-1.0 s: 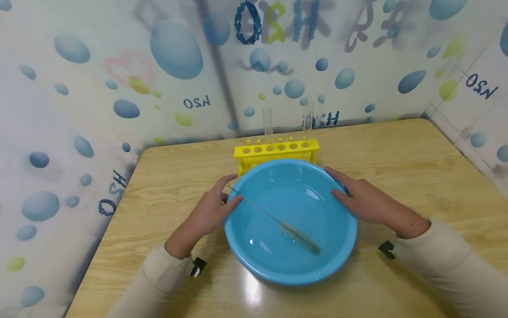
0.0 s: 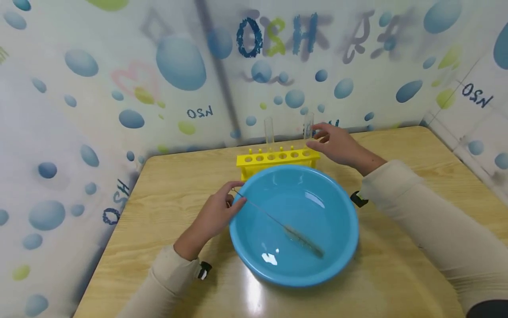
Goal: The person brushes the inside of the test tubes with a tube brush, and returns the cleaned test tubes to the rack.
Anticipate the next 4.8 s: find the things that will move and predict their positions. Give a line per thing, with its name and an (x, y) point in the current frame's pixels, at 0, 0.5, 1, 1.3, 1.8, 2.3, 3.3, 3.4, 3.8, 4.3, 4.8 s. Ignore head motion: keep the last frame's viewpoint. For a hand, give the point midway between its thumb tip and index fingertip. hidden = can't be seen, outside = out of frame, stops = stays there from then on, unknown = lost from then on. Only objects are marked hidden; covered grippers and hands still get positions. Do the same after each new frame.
clear glass test tube: (307, 139) (306, 139) (315, 118) (337, 114) (336, 173) (331, 188) stops
wire-handled tube brush: (279, 223) (279, 223) (279, 223) (279, 223) (278, 224) (275, 224) (245, 198) (244, 193) (233, 183) (231, 176) (235, 179)
left hand: (241, 191) (241, 192) (241, 191) (241, 191) (239, 195) (226, 201) (191, 180) (187, 178) (172, 172) (166, 171) (173, 173)
right hand: (305, 135) (303, 139) (312, 118) (332, 112) (321, 172) (311, 189) stops

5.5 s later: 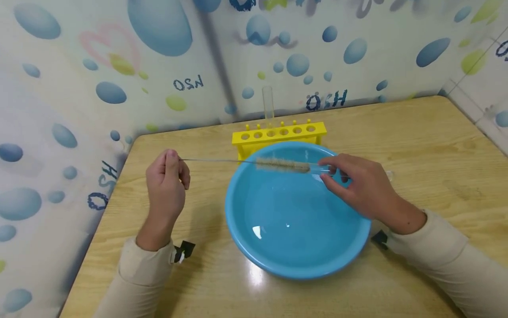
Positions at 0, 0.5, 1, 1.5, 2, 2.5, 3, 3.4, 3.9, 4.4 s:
clear glass test tube: (342, 171) (343, 171) (343, 171) (343, 173) (343, 173) (343, 173) (328, 174) stops
wire-handled tube brush: (240, 161) (252, 163) (260, 167) (269, 170) (277, 173) (287, 174) (293, 175) (302, 178) (309, 179) (311, 178)
left hand: (173, 164) (182, 169) (187, 173) (194, 178) (203, 183) (211, 185) (218, 187) (229, 189) (242, 191) (246, 186)
right hand: (317, 173) (317, 172) (316, 173) (316, 175) (316, 176) (313, 176) (297, 180) (296, 182) (295, 184) (297, 180)

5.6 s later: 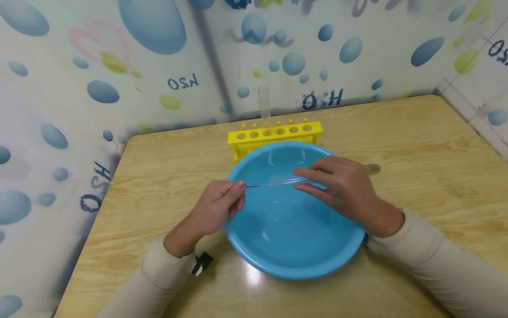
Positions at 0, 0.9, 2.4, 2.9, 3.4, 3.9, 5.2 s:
left hand: (237, 197) (240, 187) (244, 195) (237, 193) (242, 190) (249, 187) (244, 190)

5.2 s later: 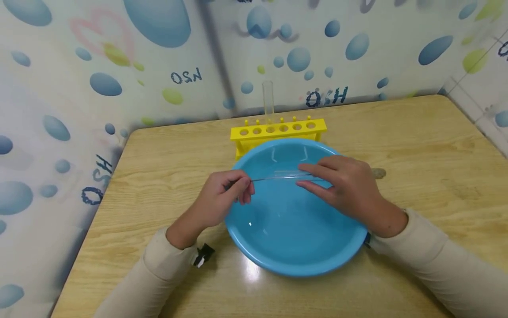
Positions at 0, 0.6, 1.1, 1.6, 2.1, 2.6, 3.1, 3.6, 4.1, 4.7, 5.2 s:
left hand: (246, 187) (250, 184) (248, 178) (244, 187) (237, 193) (242, 183) (238, 189) (241, 179) (242, 179) stops

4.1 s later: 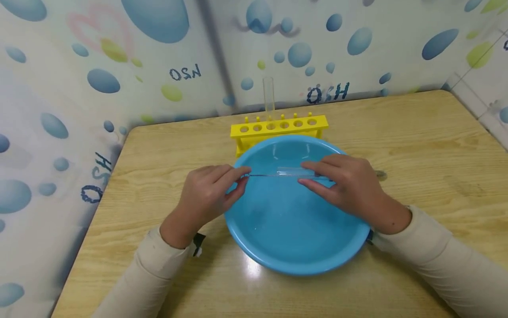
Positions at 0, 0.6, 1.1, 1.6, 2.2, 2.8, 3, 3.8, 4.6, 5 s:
clear glass test tube: (332, 174) (332, 173) (332, 174) (332, 174) (332, 174) (330, 175) (331, 176) (325, 176) (323, 179) (322, 180)
wire-handled tube brush: (315, 176) (315, 176) (316, 176) (316, 176) (316, 177) (315, 178) (316, 178) (301, 178) (272, 183) (261, 184)
left hand: (243, 176) (243, 177) (246, 179) (244, 182) (245, 182) (241, 189) (249, 193) (227, 190) (197, 195) (184, 198)
right hand: (299, 178) (299, 177) (299, 178) (299, 177) (298, 177) (297, 179) (297, 179) (294, 180) (292, 184) (291, 185)

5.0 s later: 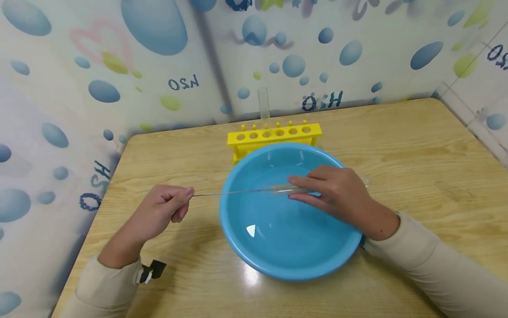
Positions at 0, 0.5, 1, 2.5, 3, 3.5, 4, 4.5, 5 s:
wire-handled tube brush: (257, 191) (257, 188) (260, 188) (305, 189) (307, 183) stops
left hand: (181, 205) (185, 204) (196, 205) (243, 203) (244, 191) (240, 189) (240, 198) (238, 194) (234, 194)

